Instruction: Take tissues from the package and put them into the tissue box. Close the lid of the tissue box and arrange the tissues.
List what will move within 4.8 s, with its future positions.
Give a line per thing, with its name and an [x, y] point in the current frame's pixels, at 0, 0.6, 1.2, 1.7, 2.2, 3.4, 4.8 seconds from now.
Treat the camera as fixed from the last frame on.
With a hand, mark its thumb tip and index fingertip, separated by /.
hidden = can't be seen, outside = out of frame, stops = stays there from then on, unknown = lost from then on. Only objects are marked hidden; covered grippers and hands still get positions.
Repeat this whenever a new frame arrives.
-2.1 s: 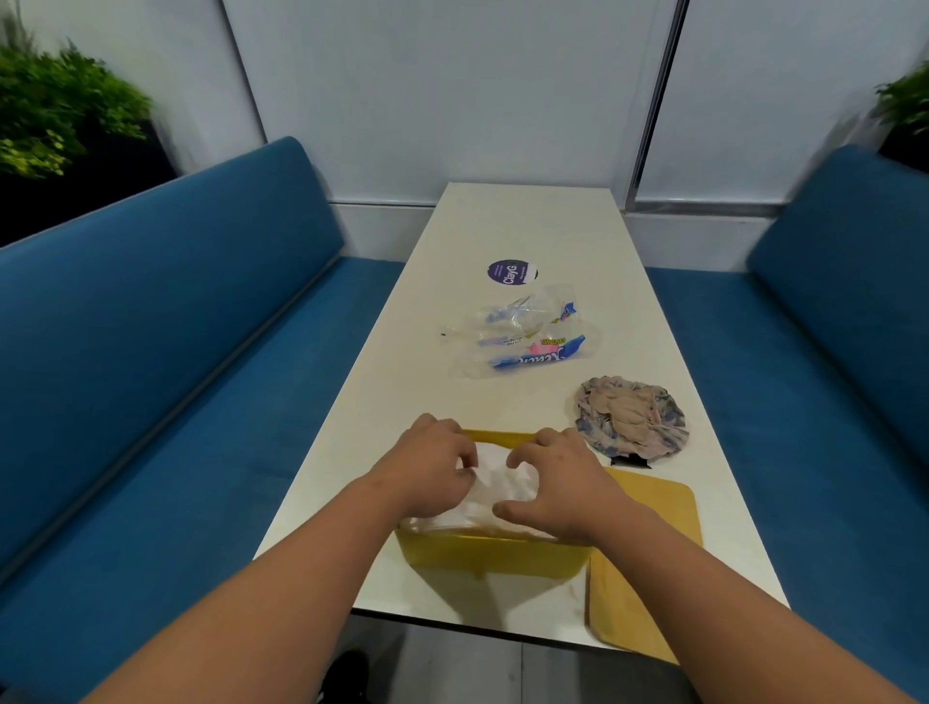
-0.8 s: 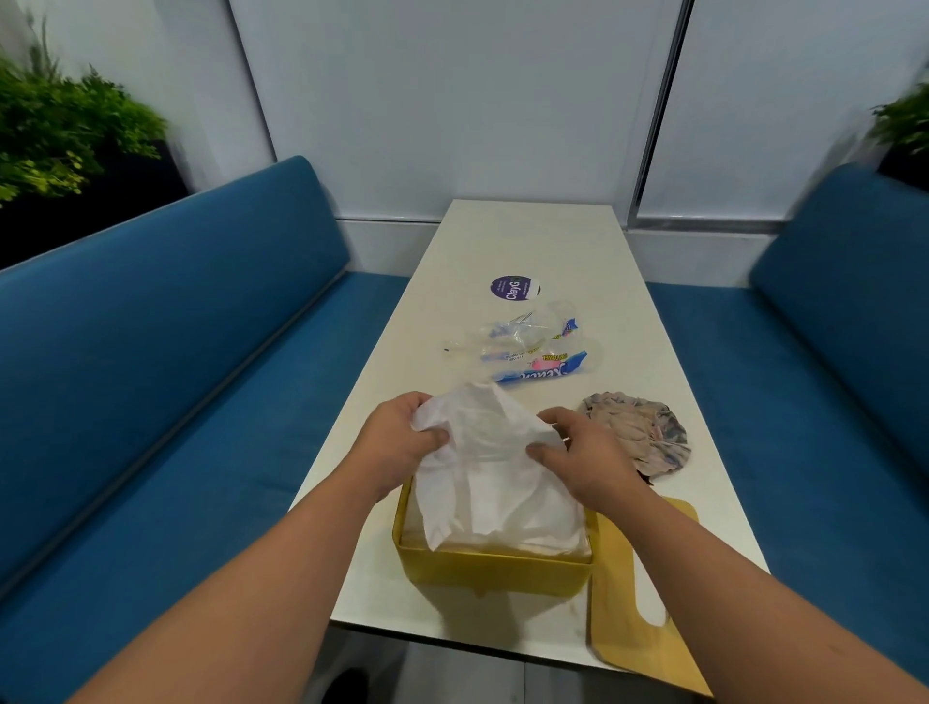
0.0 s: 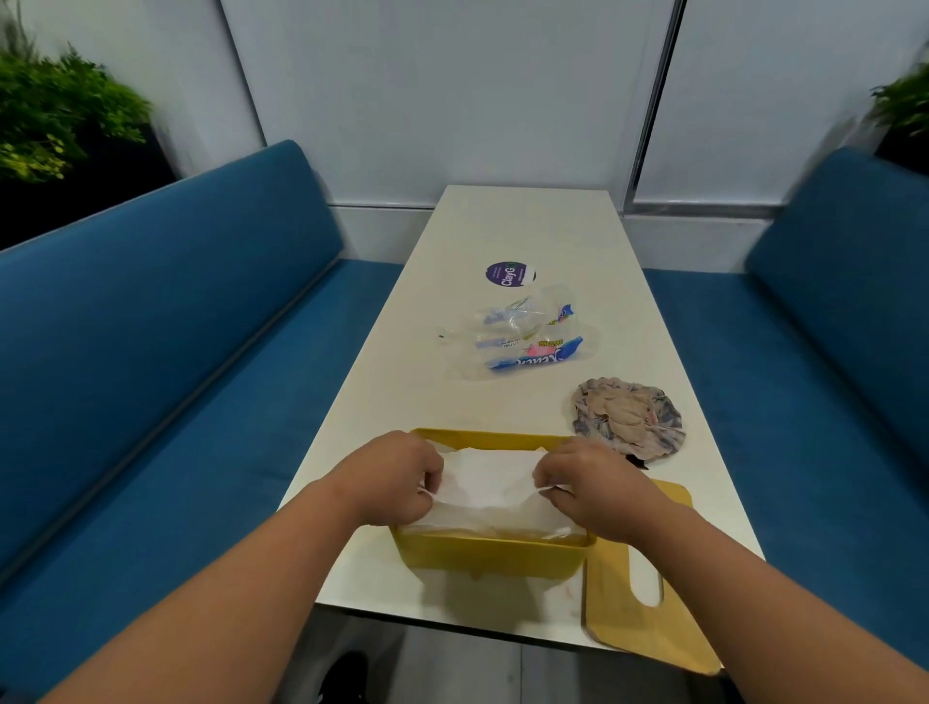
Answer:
slotted wooden tissue box lid: [646, 579] [646, 579] [646, 579] [646, 579] [646, 579] [656, 566] [581, 455]
left hand: [421, 491]/[433, 492] [457, 500]/[470, 495] [450, 482]/[460, 489] [437, 463]/[446, 443] [471, 486]/[479, 481] [669, 497]/[644, 457] [533, 401]/[544, 360]
right hand: [540, 484]/[533, 484] [523, 507]/[525, 513] [526, 482]/[522, 491] [537, 473]/[533, 461] [499, 506]/[495, 489] [657, 541]/[710, 530] [553, 418]/[554, 372]

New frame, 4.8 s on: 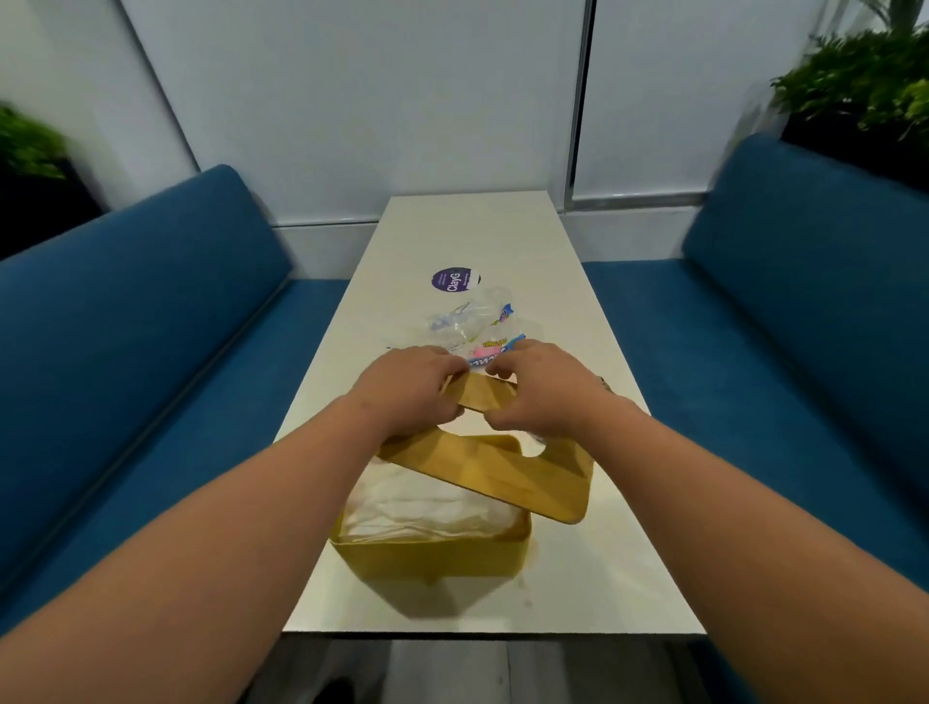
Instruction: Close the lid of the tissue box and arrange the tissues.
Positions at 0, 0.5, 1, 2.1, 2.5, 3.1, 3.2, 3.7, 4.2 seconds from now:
slotted wooden tissue box lid: [491, 447] [440, 481] [439, 482] [433, 490] stops
left hand: [465, 401]/[474, 360] [422, 451]/[421, 402] [423, 457]/[412, 411] [412, 465]/[397, 424] [414, 469]/[399, 429] [413, 463]/[401, 427] [412, 463]/[401, 428] [411, 466]/[396, 420] [408, 470]/[397, 425]
right hand: [483, 416]/[483, 371] [447, 459]/[454, 419] [458, 459]/[460, 415] [449, 463]/[445, 420] [451, 468]/[447, 422] [414, 516]/[421, 458] [416, 552]/[431, 492] [426, 553]/[431, 505] [427, 552]/[434, 517]

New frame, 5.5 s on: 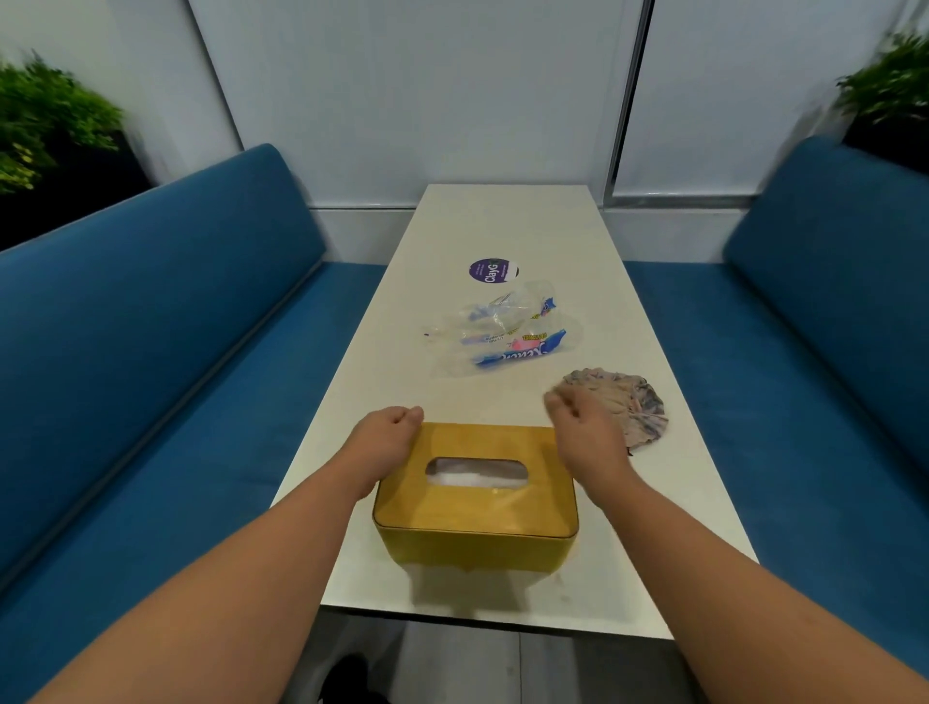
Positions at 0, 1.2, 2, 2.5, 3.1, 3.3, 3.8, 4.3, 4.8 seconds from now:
white tissue: [478, 475] [478, 475] [490, 477] [483, 474] [473, 462] [478, 465] [472, 463] [479, 458] [465, 459]
left hand: [419, 403]/[419, 415] [412, 410]/[425, 414] [474, 476]/[472, 468] [480, 445]/[483, 446] [455, 430]/[454, 422] [460, 455]/[449, 460] [474, 451]/[437, 405] [479, 460]/[453, 412] [451, 423]/[447, 423]
right hand: [549, 391]/[548, 389] [546, 416]/[530, 420] [496, 439]/[501, 417] [499, 427]/[501, 411] [501, 438]/[502, 433] [492, 443]/[495, 433] [497, 432]/[496, 432] [500, 431]/[501, 428] [492, 436]/[493, 433]

